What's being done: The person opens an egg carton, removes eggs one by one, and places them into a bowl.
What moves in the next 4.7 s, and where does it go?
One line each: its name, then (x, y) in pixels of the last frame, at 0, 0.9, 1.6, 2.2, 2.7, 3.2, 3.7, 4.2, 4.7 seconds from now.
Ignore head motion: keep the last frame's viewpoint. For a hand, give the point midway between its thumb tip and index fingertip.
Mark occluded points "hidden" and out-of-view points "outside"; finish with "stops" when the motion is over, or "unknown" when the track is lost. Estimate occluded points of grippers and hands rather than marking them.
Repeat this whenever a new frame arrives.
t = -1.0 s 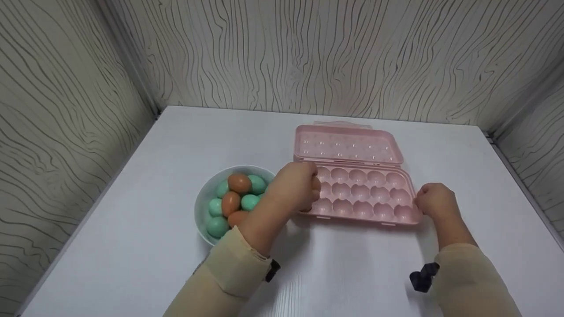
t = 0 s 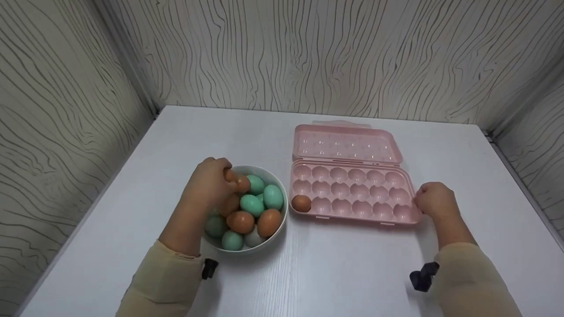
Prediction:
brown egg: (230, 176) (217, 187) (214, 195) (211, 194) stops
left hand: (241, 183) (226, 191) (221, 195) (232, 183) (273, 174) (308, 192) (318, 202) (316, 203) (316, 208)

